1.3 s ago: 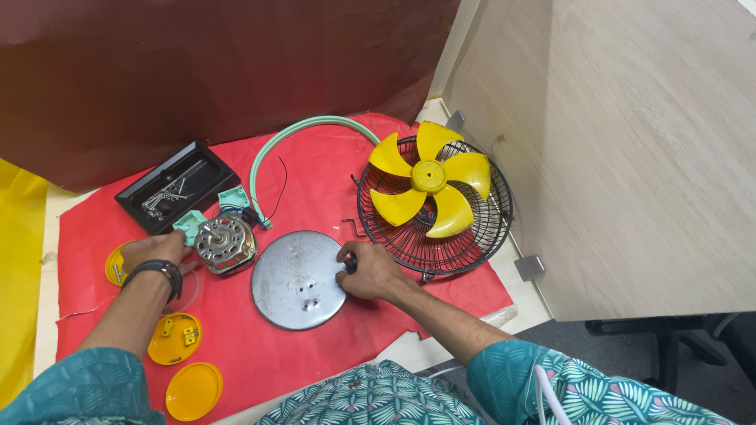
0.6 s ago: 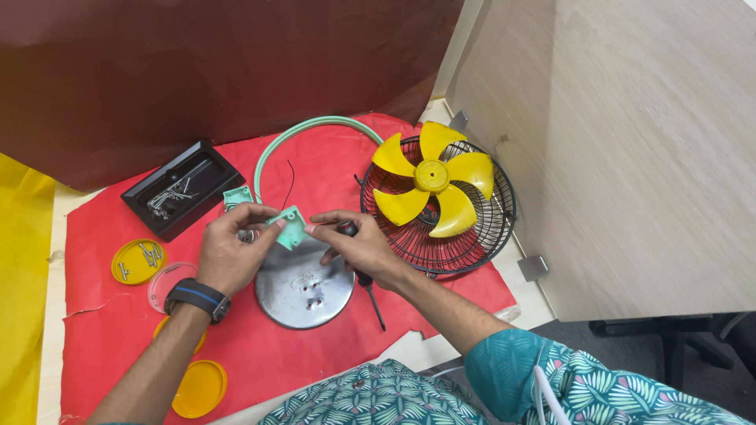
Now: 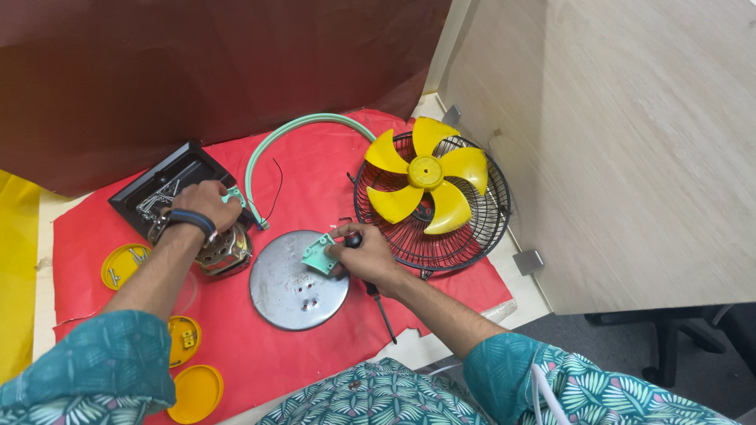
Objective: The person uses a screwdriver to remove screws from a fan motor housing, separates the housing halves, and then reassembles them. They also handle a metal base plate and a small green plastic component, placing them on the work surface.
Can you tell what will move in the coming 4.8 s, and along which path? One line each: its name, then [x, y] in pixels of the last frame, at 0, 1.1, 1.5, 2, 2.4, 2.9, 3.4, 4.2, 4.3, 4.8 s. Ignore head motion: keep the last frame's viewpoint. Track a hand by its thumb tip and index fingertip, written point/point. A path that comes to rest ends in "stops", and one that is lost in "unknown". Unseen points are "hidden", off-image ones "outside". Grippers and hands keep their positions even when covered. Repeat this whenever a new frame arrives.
mint green plastic housing half: [320, 254] [320, 252] [322, 252] [324, 242] [299, 219] [293, 231] [266, 239] [326, 268] [327, 261] [321, 265]
mint green plastic housing half: [234, 196] [220, 177] [233, 176] [247, 179] [268, 190] [278, 196] [257, 174] [284, 290] [286, 286] [289, 280]
black-handled screwdriver: [372, 289] [371, 288] [371, 288] [365, 285] [332, 276] [342, 268] [321, 281] [377, 293] stops
left hand: [234, 201]/[224, 192] [220, 170]/[179, 169] [235, 173]/[225, 168] [242, 163]/[237, 172] [282, 183]/[257, 188] [291, 195]/[267, 194] [247, 151]/[262, 167] [280, 265]/[303, 269] [277, 261]/[303, 266] [301, 301]/[287, 258]
right hand: [328, 251]/[329, 240] [330, 250]/[332, 237] [332, 251]/[334, 238] [327, 246]/[337, 233] [303, 217]/[306, 218] [296, 226]/[292, 219] [271, 236]/[268, 223] [331, 264]/[330, 247] [330, 264]/[326, 243] [320, 274]/[330, 252]

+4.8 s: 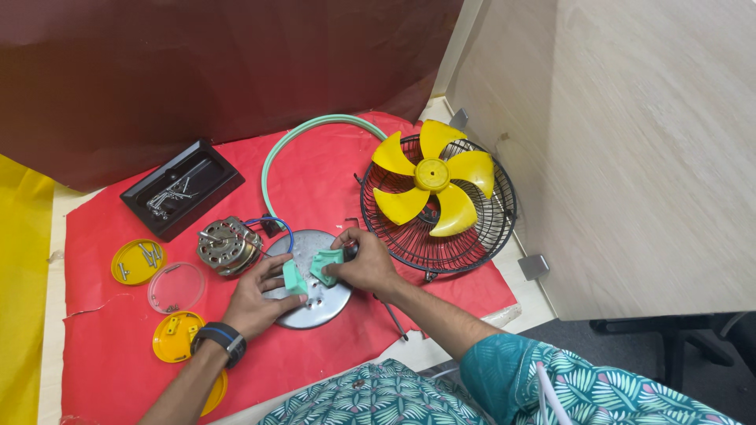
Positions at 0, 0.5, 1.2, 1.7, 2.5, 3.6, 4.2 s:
mint green plastic housing half: [326, 264] [306, 262] [314, 240] [310, 251] [311, 251] [318, 242] [324, 249]
mint green plastic housing half: [294, 279] [295, 266] [289, 253] [297, 256] [299, 254] [301, 239] [304, 251]
black-handled screwdriver: [382, 297] [368, 298] [368, 281] [367, 287] [372, 291] [361, 291] [361, 285]
left hand: [305, 300]/[293, 257] [307, 289]/[293, 250] [278, 259]/[286, 230] [293, 260]/[295, 238] [301, 255]/[305, 241] [311, 262]/[295, 233] [315, 277]/[307, 236]
right hand: [325, 274]/[335, 252] [311, 280]/[309, 251] [313, 256]/[314, 229] [309, 266]/[309, 236] [310, 269]/[318, 249] [318, 244]/[317, 242] [335, 258]/[324, 216]

